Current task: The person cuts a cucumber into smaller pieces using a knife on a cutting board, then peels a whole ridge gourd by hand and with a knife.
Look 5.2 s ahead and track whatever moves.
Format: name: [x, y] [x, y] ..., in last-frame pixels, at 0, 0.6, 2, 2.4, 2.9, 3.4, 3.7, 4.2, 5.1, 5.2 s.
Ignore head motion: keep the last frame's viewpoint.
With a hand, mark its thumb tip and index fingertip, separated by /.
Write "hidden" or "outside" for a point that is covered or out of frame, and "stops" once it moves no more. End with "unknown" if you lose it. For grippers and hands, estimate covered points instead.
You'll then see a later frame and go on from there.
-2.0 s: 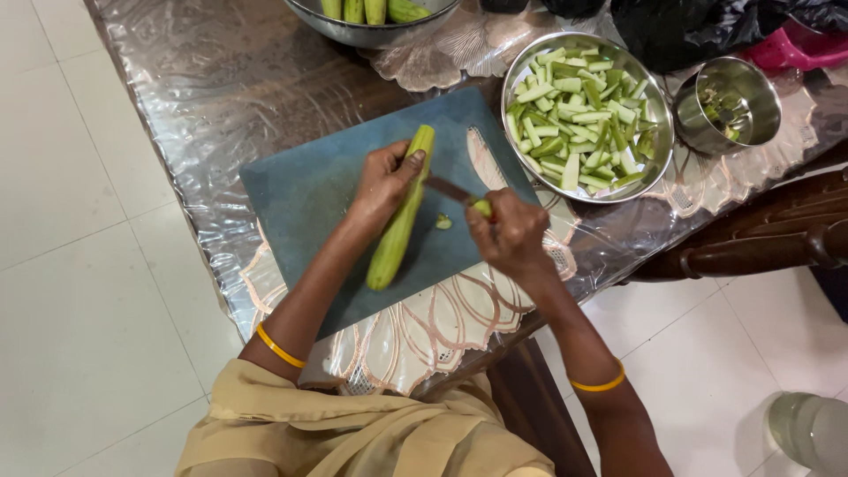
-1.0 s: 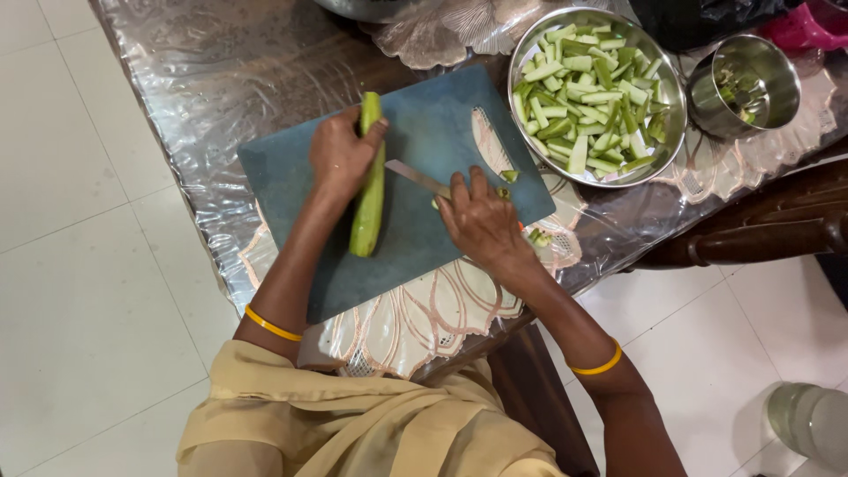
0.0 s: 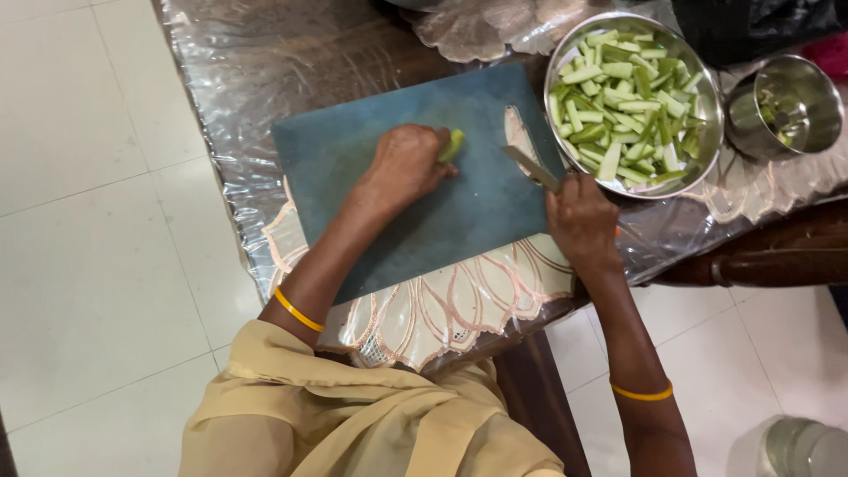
knife with orange handle: [553, 184] [487, 179] [540, 150] [526, 90] [515, 111] [504, 117] [500, 127] [475, 136] [489, 117] [484, 119]
long peeled green gourd: [413, 170] [404, 186] [452, 134] [453, 178] [448, 186] [445, 191] [435, 197] [441, 202] [466, 157] [466, 155]
left hand: [456, 170]/[439, 147] [416, 214]/[408, 150] [470, 166]/[415, 81] [469, 166]/[464, 96] [466, 154]/[472, 95] [463, 158]/[473, 106] [461, 164]/[473, 114] [468, 157]/[472, 113] [466, 144]/[476, 108] [459, 135]/[472, 103]
right hand: [548, 194]/[564, 190] [488, 201]/[486, 179] [524, 122]/[517, 122] [539, 92]/[517, 101] [511, 119]/[513, 119] [473, 162]/[505, 121] [464, 175]/[501, 138] [461, 165]/[486, 155] [491, 125]/[490, 124] [475, 147]/[493, 134]

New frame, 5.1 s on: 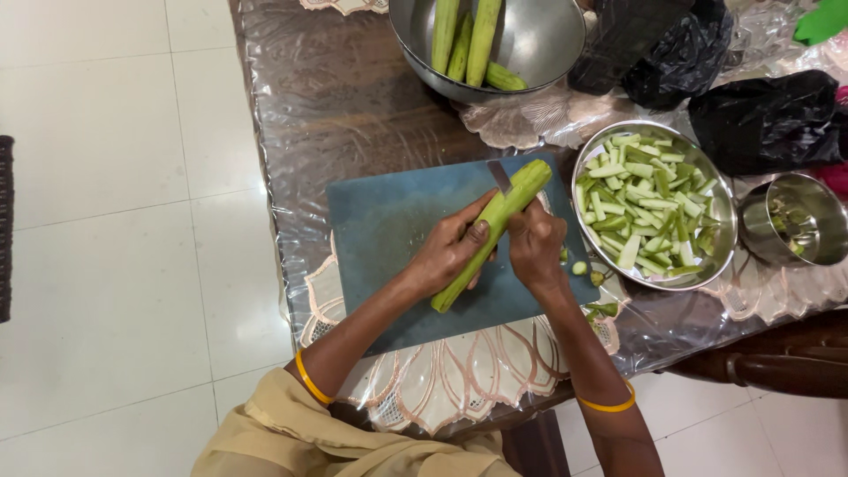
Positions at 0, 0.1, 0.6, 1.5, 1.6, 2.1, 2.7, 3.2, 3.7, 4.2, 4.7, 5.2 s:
knife with orange handle: [513, 197] [509, 198] [486, 216] [497, 201] [494, 202] [484, 212] [450, 237] [437, 260] [485, 259] [552, 256] [502, 230] [473, 218]
long peeled green gourd: [490, 233] [490, 232] [486, 228] [497, 201] [494, 203] [493, 201] [486, 197] [485, 193] [456, 194] [422, 217] [423, 209] [430, 207]
lengthwise gourd half: hidden hidden hidden hidden hidden hidden hidden hidden [486, 214] [523, 207] stops
left hand: [492, 224]/[502, 189] [487, 215]/[499, 184] [475, 220]/[491, 184] [445, 195]/[478, 186] [442, 193]/[478, 191] [453, 200]/[480, 193] [428, 178]/[479, 169] [436, 181]/[474, 174] [455, 199]/[462, 177] [418, 211]/[409, 214] [427, 229]/[423, 193] [429, 223]/[423, 201]
right hand: [515, 206]/[512, 201] [499, 224]/[515, 211] [476, 241]/[498, 222] [482, 228]/[500, 216] [475, 239]/[496, 213] [470, 243]/[487, 224] [429, 278]/[457, 233] [438, 262]/[442, 254] [485, 266]/[467, 281] [586, 248]/[540, 265] [499, 244]/[500, 234] [473, 230]/[482, 246]

